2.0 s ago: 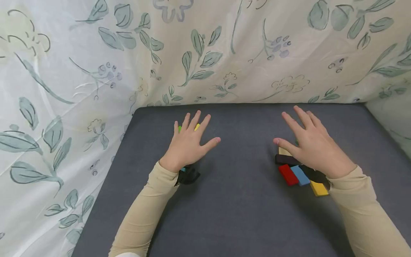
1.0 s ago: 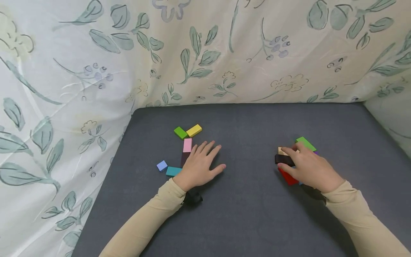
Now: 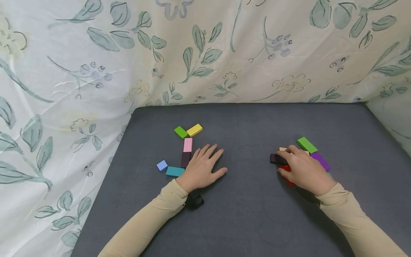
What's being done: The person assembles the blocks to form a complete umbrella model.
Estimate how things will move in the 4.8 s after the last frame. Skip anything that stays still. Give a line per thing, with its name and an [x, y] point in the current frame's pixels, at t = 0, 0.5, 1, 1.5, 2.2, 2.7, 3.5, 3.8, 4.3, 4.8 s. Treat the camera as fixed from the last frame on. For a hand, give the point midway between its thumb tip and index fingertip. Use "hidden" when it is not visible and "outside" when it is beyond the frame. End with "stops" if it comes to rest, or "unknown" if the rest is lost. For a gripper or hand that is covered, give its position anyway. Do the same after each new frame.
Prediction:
dark purple-black block: [279, 159] [270, 159] [265, 160] [253, 162] [242, 162] [241, 162] stops
right hand: [280, 163] [272, 163] [266, 162] [254, 165] [244, 165] [243, 165] [243, 165] [244, 166] [242, 165] [245, 161]

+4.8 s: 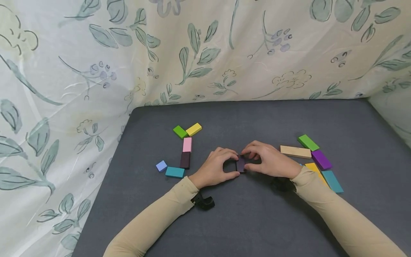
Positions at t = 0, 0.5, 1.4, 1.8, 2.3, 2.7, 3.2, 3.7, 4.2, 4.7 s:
dark purple-black block: [240, 164] [242, 170] [242, 176] stops
light blue rectangular block: [302, 168] [302, 168] [302, 168] [302, 168] [302, 168] [302, 175] [302, 172] [299, 165] [278, 155] [252, 151]
left hand: [241, 168] [242, 175] [242, 181] stops
right hand: [246, 161] [275, 138] [301, 137] [302, 150] [308, 176] [305, 183] [307, 182] [303, 173] [281, 161] [254, 157]

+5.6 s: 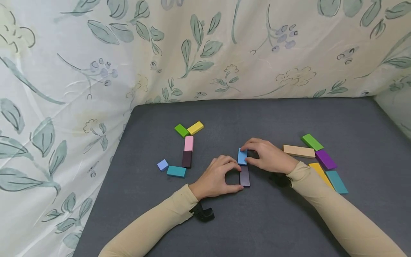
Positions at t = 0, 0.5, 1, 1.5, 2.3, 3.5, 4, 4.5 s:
right hand: [244, 156] [245, 157] [245, 157] [245, 157] [249, 149] [284, 158] [298, 180] [298, 179]

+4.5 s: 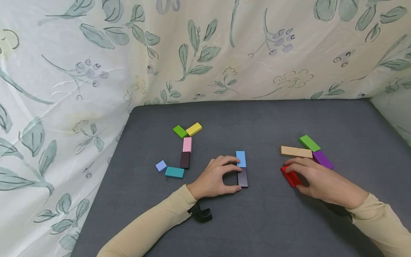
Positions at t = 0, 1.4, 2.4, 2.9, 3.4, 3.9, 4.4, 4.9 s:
red block: [292, 176] [264, 151] [242, 144] stops
right hand: [294, 181] [266, 155] [242, 145] stops

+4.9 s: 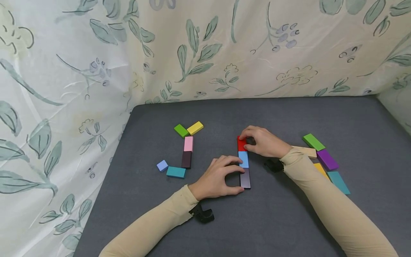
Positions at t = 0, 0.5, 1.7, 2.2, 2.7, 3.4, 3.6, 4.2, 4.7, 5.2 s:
long natural wood block: [303, 151] [303, 151] [303, 151] [303, 151] [303, 151] [293, 155] [293, 153] [291, 153] [287, 152] [260, 136]

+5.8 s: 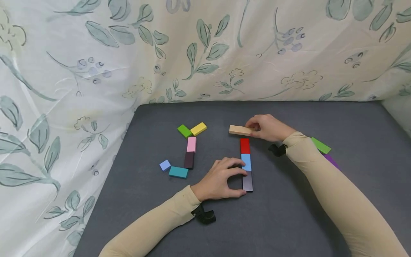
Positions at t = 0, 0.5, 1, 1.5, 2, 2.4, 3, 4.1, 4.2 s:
long natural wood block: [241, 131] [234, 132] [233, 133] stops
right hand: [251, 132] [242, 132] [243, 131] [241, 133] [241, 134] [241, 133] [241, 133] [267, 135] [271, 138]

